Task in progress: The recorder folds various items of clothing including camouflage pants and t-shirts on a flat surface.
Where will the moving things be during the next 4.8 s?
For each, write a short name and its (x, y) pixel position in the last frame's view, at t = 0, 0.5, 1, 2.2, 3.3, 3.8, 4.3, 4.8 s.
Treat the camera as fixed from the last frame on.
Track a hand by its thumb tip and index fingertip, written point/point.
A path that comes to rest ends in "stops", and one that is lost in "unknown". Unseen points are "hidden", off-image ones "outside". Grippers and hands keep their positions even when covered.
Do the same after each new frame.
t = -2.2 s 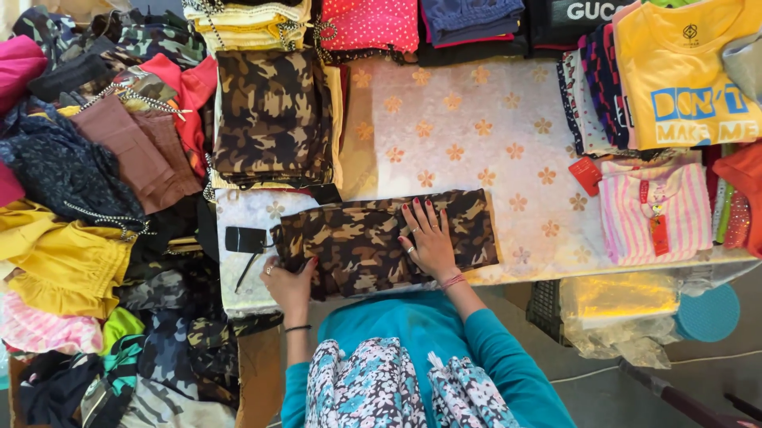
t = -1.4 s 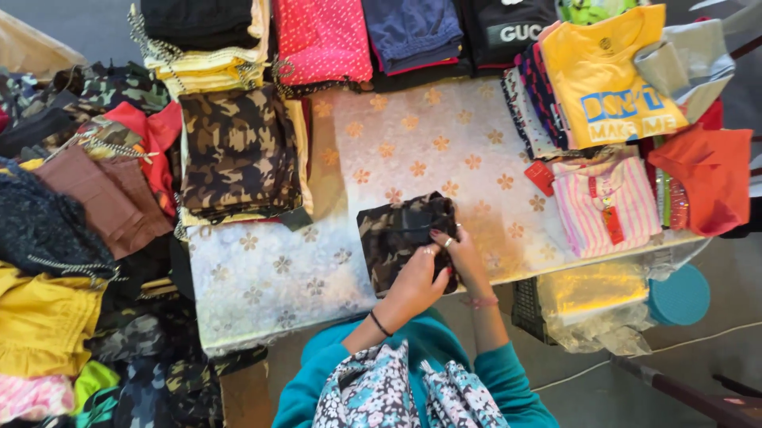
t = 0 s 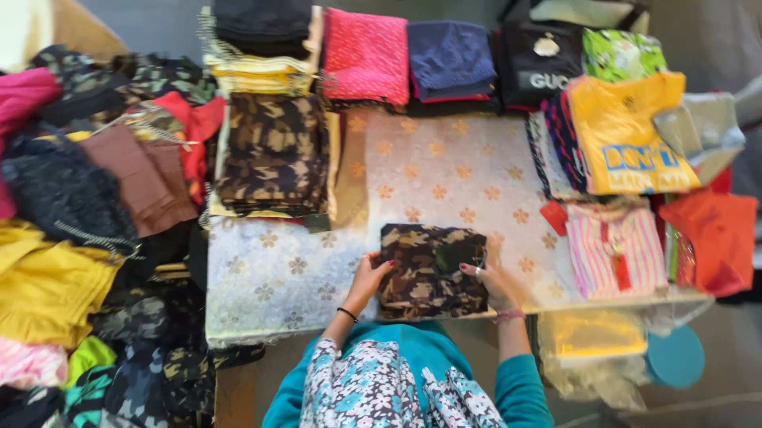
brown camouflage pants: (431, 271) (420, 207) (277, 148) (270, 145) stops
blue-grey camouflage pants: (137, 380) (137, 380) (137, 380) (137, 380) (364, 243) (441, 237) (461, 251) (458, 264)
left hand: (390, 262)/(382, 253) (361, 262)/(367, 264) (347, 261)/(360, 263) (235, 277)/(213, 281) (439, 300)/(433, 266) (414, 248)/(394, 234) (432, 217)/(427, 227) (388, 248)/(385, 245)
right hand: (464, 267)/(458, 263) (428, 209)/(421, 184) (274, 184)/(254, 164) (351, 249)/(353, 215) (446, 267)/(436, 253) (470, 268)/(466, 260) (475, 302)/(466, 273) (508, 279)/(507, 261)

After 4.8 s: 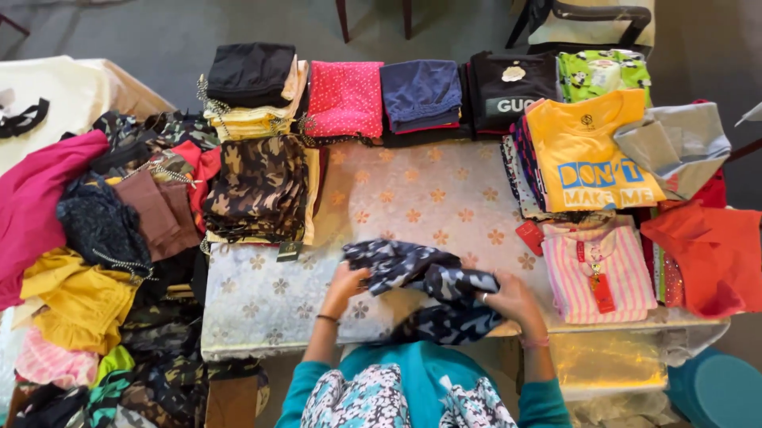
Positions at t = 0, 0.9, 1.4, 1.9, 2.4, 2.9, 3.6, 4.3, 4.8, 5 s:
blue-grey camouflage pants: (423, 283) (388, 287) (375, 288) (367, 289) (357, 300) (347, 295) (371, 292) (331, 324) stops
grey 'Be Happy' t-shirt: (674, 145) (674, 145) (674, 145) (674, 145) (674, 145) (674, 145) (674, 145) (629, 153) (628, 179) (620, 182)
left hand: (367, 269)/(367, 267) (295, 308)/(274, 303) (293, 293)/(290, 296) (272, 293)/(266, 297) (247, 291)/(238, 291) (250, 293)/(222, 278) (290, 283)/(258, 274) (564, 183)/(578, 160) (625, 139)/(622, 134) (643, 133)/(641, 124)
right hand: (480, 300)/(481, 282) (479, 294)/(490, 257) (480, 277)/(489, 269) (489, 280)/(503, 258) (510, 283)/(507, 273) (452, 253)/(444, 235) (524, 242)/(521, 233) (642, 198)/(641, 188) (650, 209)/(646, 211) (649, 219)/(652, 217)

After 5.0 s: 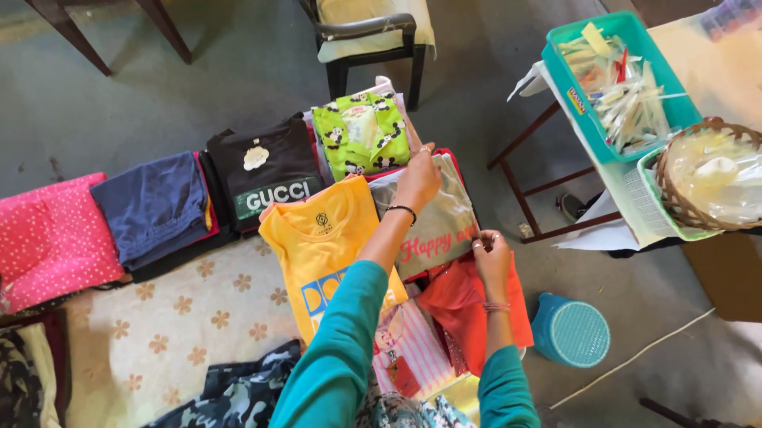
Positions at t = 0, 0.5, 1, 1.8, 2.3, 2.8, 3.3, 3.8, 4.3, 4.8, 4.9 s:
grey 'Be Happy' t-shirt: (429, 220) (432, 216) (443, 201) stops
left hand: (433, 163)/(429, 152) (449, 301)/(450, 275) (406, 296)/(396, 266) (355, 299)/(331, 282) (316, 310)/(324, 301) (238, 263)/(251, 254) (165, 261)/(185, 254) (204, 225)/(209, 232) (121, 258)/(136, 253) (99, 251)/(113, 243) (92, 257)/(112, 248)
right hand: (476, 237)/(478, 232) (461, 176)/(474, 171) (460, 178)/(487, 157) (386, 264)/(400, 226) (356, 317)/(337, 282) (320, 366)/(321, 326) (315, 358)/(312, 337) (310, 362)/(305, 338) (315, 361)/(311, 336) stops

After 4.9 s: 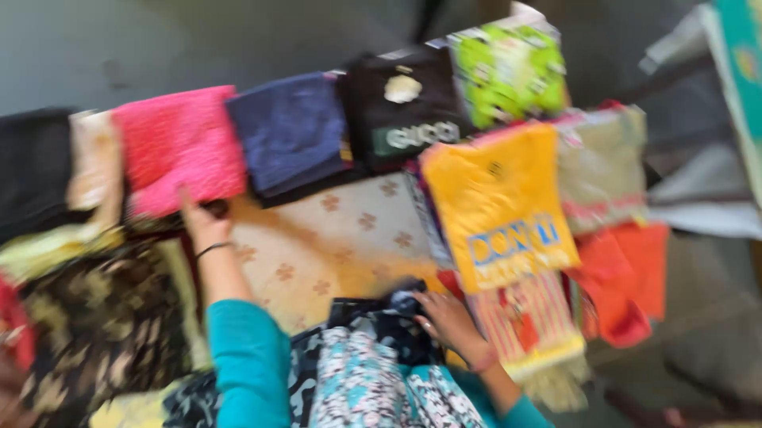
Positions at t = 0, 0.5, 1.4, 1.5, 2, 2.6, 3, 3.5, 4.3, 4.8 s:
stack of t-shirts with yellow printed top: (498, 207) (498, 207) (498, 187) (495, 184) (493, 176) (495, 189) (496, 162) (501, 181) (510, 233) (512, 228)
left hand: (182, 186)/(196, 178) (428, 284)/(428, 278) (446, 258)/(449, 251) (451, 253)/(453, 247) (462, 228)/(456, 230) (444, 224)/(454, 226) (448, 225)/(459, 218) (456, 198)/(463, 190) (437, 197)/(436, 189) (431, 193)/(424, 185)
right hand: (418, 320)/(417, 296) (529, 337)/(556, 334) (513, 242)/(502, 206) (515, 232)/(510, 201) (503, 229)/(503, 198) (479, 242)/(489, 215) (505, 219)/(532, 192) (515, 244)/(535, 204) (551, 227)/(552, 204) (543, 227)/(530, 221)

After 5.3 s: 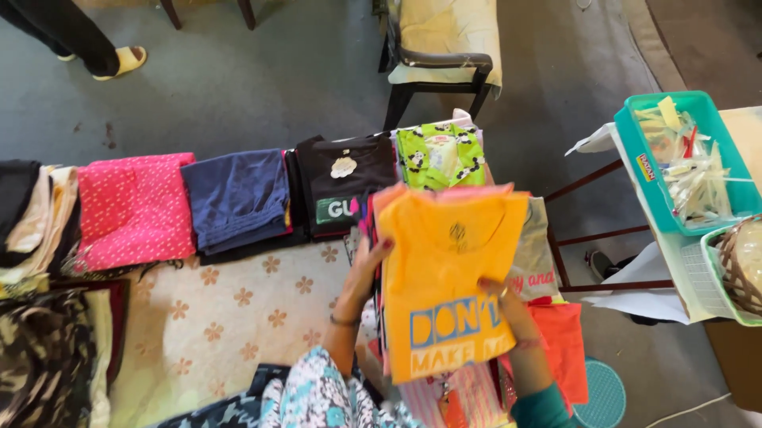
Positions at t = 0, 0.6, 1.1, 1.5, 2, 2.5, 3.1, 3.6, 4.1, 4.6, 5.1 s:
stack of t-shirts with yellow printed top: (448, 279) (479, 146) (453, 157) (446, 156) stops
stack of white polka-dot garments: (361, 256) (361, 256) (361, 256) (394, 286) (383, 340) outside outside outside outside (5, 211) (70, 199)
left hand: (385, 238)/(388, 221) (443, 134)/(418, 127) (399, 175)/(390, 168) (376, 300)/(355, 295) (407, 285)/(400, 280) (393, 296)/(363, 294) (248, 339)/(252, 320) (130, 224)/(148, 193) (112, 253)/(140, 224) (79, 252)/(105, 227) (158, 268)/(171, 259)
right hand: (486, 283)/(475, 276) (499, 155)/(490, 152) (476, 165)/(495, 149) (393, 313)/(403, 278) (424, 306)/(417, 279) (373, 356)/(419, 330) (243, 350)/(248, 279) (85, 238)/(43, 196) (113, 258)/(77, 220) (135, 237)/(104, 210) (145, 250)/(109, 223)

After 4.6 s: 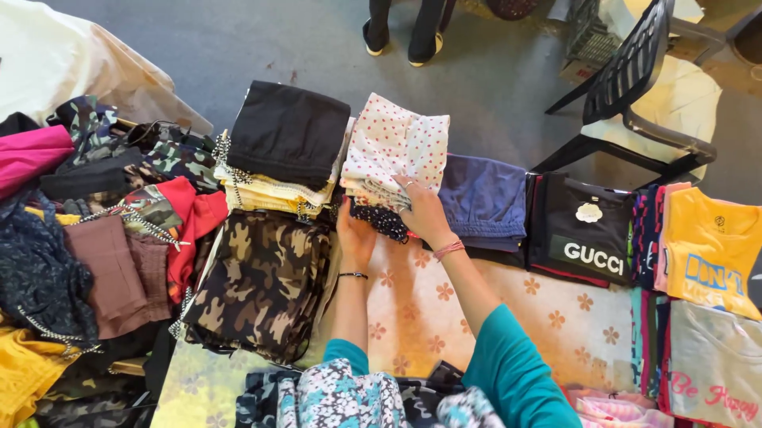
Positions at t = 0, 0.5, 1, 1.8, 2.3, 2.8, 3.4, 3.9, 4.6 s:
blue-grey camouflage pants: (268, 398) (268, 398) (268, 398) (268, 398) (268, 398) (268, 398) (268, 398) (378, 400) (383, 396)
left hand: (341, 199)/(357, 184) (363, 234)/(374, 231) (390, 186)/(385, 166) (402, 200)/(381, 162) (392, 200)/(372, 170) (424, 249)/(407, 217) outside/(544, 426) (397, 402)/(396, 385) (344, 379)/(334, 359)
right hand: (405, 208)/(395, 175) (396, 220)/(388, 187) (389, 228)/(387, 198) (406, 164)/(437, 133) (437, 366)/(454, 339) outside outside (505, 416)/(532, 379) (505, 402)/(509, 378)

